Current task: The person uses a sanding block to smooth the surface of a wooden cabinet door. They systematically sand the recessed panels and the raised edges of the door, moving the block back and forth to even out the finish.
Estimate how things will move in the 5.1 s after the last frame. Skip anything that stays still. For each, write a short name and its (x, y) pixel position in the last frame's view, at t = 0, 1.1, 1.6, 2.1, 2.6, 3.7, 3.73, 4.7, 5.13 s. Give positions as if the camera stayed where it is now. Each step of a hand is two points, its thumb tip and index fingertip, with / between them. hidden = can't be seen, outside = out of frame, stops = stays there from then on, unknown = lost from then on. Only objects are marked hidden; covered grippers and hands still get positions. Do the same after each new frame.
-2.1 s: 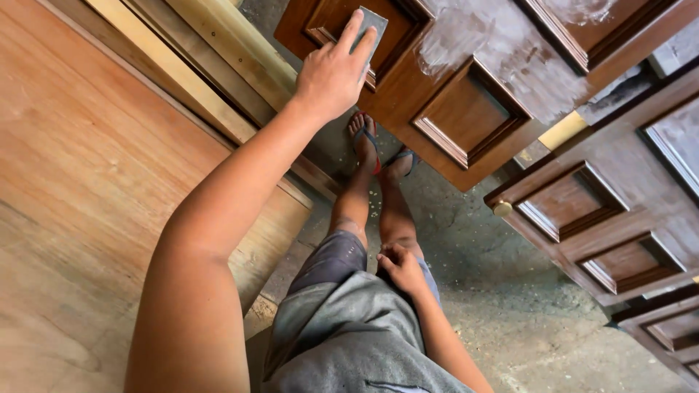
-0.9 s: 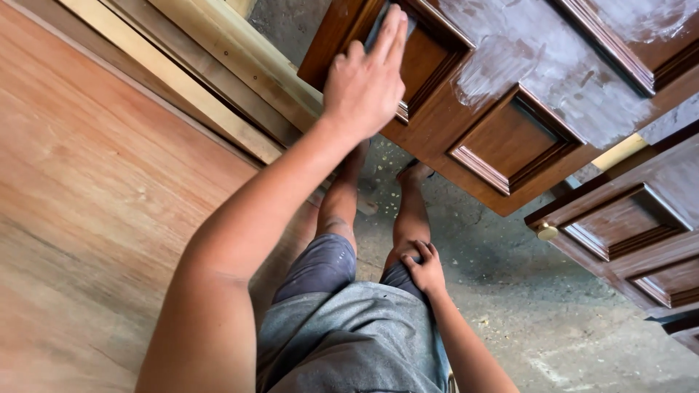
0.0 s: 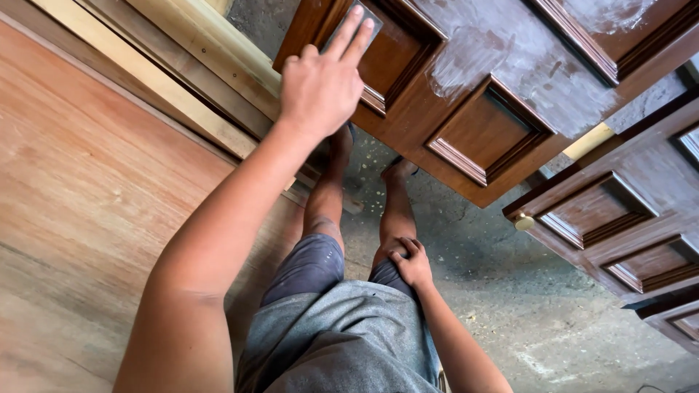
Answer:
grey sanding block: (358, 31) (367, 34) (378, 65) (395, 55) (324, 170) (349, 197) (353, 200) (493, 15) outside
left hand: (361, 67)/(369, 20) (358, 69)/(365, 16) (384, 108)/(397, 56) (410, 97)/(417, 43) (314, 183)/(308, 159) (343, 205)/(329, 169) (347, 209)/(335, 174) (347, 236)/(336, 215) (360, 239)/(350, 229)
right hand: (390, 252)/(397, 239) (391, 253)/(395, 242) (388, 251)/(393, 240) (387, 252)/(392, 240) (339, 188)/(332, 180) (364, 195)/(369, 177) (361, 196)/(366, 184) (480, 49)/(477, 13) (390, 80)/outside

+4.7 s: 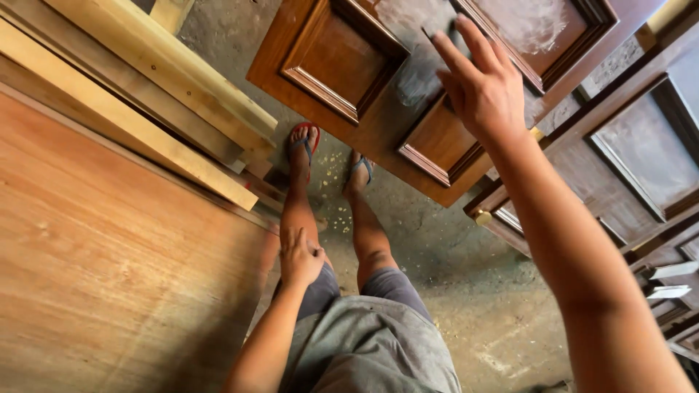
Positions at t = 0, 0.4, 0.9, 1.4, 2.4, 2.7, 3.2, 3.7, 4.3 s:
grey sanding block: (450, 39) (376, 10) hidden hidden hidden outside outside (500, 85) (500, 98)
left hand: (319, 250)/(305, 230) (331, 253)/(320, 243) (332, 251)/(318, 239) (332, 251)/(319, 240) (327, 248)/(318, 239) (328, 247)/(318, 239) (330, 249)/(318, 240) (331, 244)/(321, 232) (328, 238)/(315, 226)
right hand: (441, 67)/(438, 37) (367, 92)/(380, 14) (350, 72)/outside unknown

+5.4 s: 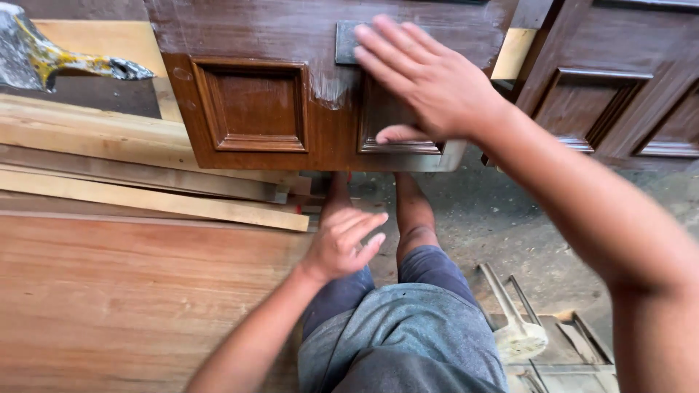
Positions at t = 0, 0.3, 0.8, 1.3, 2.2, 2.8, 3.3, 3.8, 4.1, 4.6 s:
grey sanding block: (360, 44) (383, 46) (279, 22) (359, 32) (245, 23) (294, 31) (338, 31) (339, 78) (339, 101) (333, 42)
left hand: (381, 233)/(383, 216) (385, 122)/(402, 57) (308, 141)/(317, 40) (365, 142)/(387, 52) (268, 133)/(283, 42) (308, 129)/(332, 51) (310, 49)/(341, 3) unknown
right hand: (380, 143)/(367, 50) (424, 224)/(442, 185) (393, 274)/(404, 250) (398, 265)/(407, 249) (391, 258)/(399, 243) (393, 254)/(400, 240) (396, 249)/(400, 239) (422, 244)/(425, 234) (427, 242)/(431, 229) (433, 242)/(433, 231)

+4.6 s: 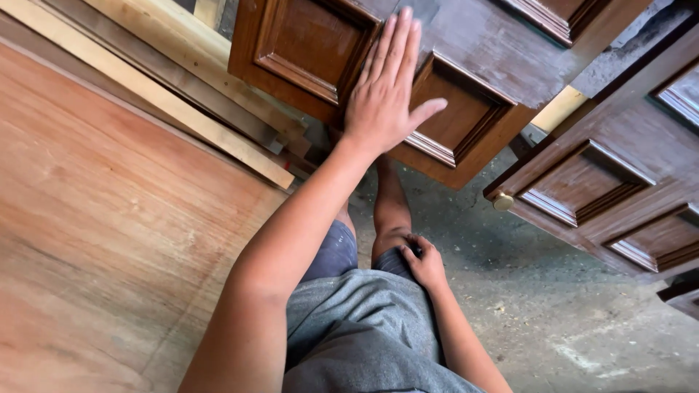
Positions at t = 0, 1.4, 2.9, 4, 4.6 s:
grey sanding block: (413, 16) (373, 75) (401, 58) (378, 91) (409, 41)
left hand: (449, 107)/(412, 33) (418, 149)/(385, 80) (428, 156)/(414, 66) (403, 170)/(391, 91) (426, 149)/(417, 59)
right hand: (402, 249)/(407, 239) (417, 246)/(420, 239) (398, 255)/(411, 238) (369, 239)/(393, 216) (358, 233)/(372, 223)

